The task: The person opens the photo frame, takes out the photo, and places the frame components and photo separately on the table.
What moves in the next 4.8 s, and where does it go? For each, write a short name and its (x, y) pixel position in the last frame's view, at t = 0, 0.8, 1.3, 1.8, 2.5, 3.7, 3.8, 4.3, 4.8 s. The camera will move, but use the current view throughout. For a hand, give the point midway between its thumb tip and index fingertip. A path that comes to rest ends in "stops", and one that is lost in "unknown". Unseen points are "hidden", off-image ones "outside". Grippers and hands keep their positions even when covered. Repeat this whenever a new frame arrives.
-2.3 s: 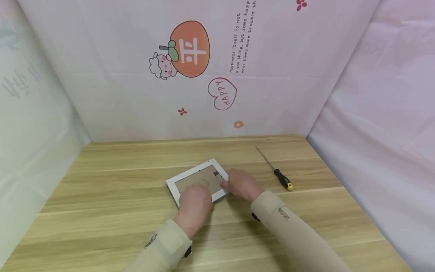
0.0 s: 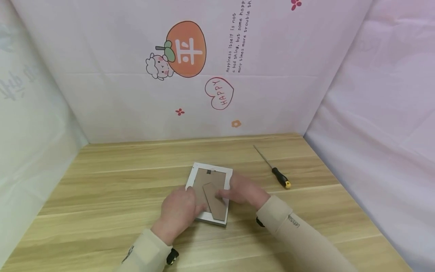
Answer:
white picture frame: (209, 193) (211, 190) (214, 187) (215, 187) (214, 187) (214, 182) stops
brown backing board with stand: (209, 192) (211, 189) (213, 187) (214, 186) (214, 186) (212, 182) (212, 182) (212, 179) (210, 177)
left hand: (201, 203) (204, 204) (208, 210) (207, 210) (207, 211) (208, 205) (210, 198) (216, 187) (216, 188)
right hand: (222, 189) (227, 193) (228, 187) (228, 186) (228, 187) (228, 181) (228, 181) (227, 179) (227, 176)

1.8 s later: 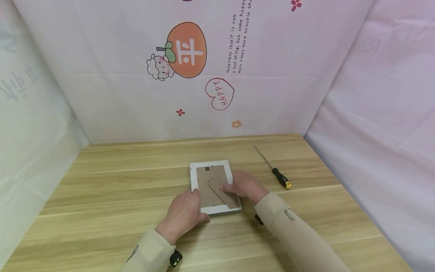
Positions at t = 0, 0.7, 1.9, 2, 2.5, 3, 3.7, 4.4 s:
white picture frame: (215, 187) (215, 187) (214, 182) (214, 182) (213, 180) (211, 179) (207, 177) (204, 171)
brown backing board with stand: (214, 187) (214, 186) (213, 182) (212, 182) (212, 179) (211, 177) (206, 174) (201, 170)
left hand: (208, 210) (207, 211) (208, 205) (211, 198) (216, 187) (216, 188) (219, 188) (221, 191)
right hand: (229, 186) (228, 187) (228, 181) (228, 181) (228, 179) (227, 176) (217, 169) (212, 167)

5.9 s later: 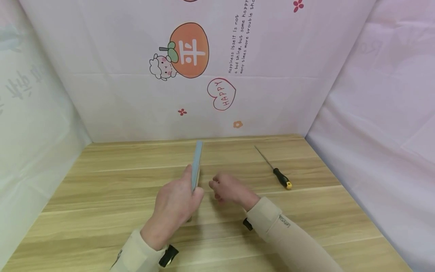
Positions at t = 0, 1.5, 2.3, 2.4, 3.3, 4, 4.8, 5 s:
white picture frame: (196, 168) (204, 181) (212, 180) stops
left hand: (196, 176) (196, 176) (201, 184) (201, 184) (200, 189) (199, 194) stops
right hand: (215, 184) (220, 191) (232, 182) stops

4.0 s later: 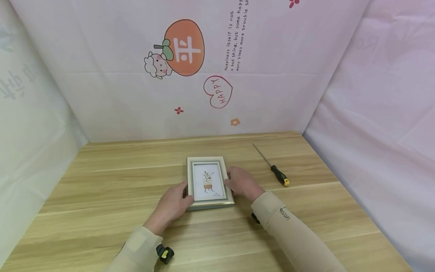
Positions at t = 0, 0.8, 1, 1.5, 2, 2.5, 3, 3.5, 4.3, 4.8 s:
white picture frame: (209, 182) (209, 182) (209, 182) (209, 180) (209, 177) (202, 174) (196, 173) (185, 170) (162, 172) (156, 173)
left hand: (196, 192) (196, 195) (196, 195) (196, 193) (195, 186) (187, 180) (181, 181) (169, 179) (147, 182) (141, 185)
right hand: (231, 179) (230, 182) (231, 181) (231, 179) (230, 175) (224, 172) (220, 170) (219, 168) (221, 174) (222, 176)

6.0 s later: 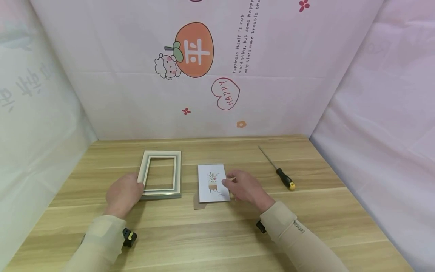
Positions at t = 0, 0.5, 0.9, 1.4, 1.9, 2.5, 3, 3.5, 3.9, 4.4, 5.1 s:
left hand: (142, 188) (140, 190) (139, 191) (138, 191) (156, 174) (195, 189) (200, 192) (202, 191) (205, 189) (209, 187) (209, 185)
right hand: (228, 179) (229, 180) (229, 180) (230, 180) (231, 180) (238, 185) (236, 186) stops

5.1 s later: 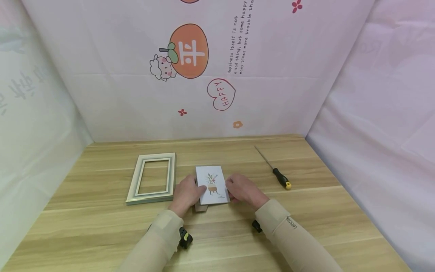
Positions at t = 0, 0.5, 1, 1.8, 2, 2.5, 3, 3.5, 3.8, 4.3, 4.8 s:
left hand: (205, 186) (204, 186) (201, 188) (201, 188) (200, 188) (200, 187) (200, 187) (199, 184) stops

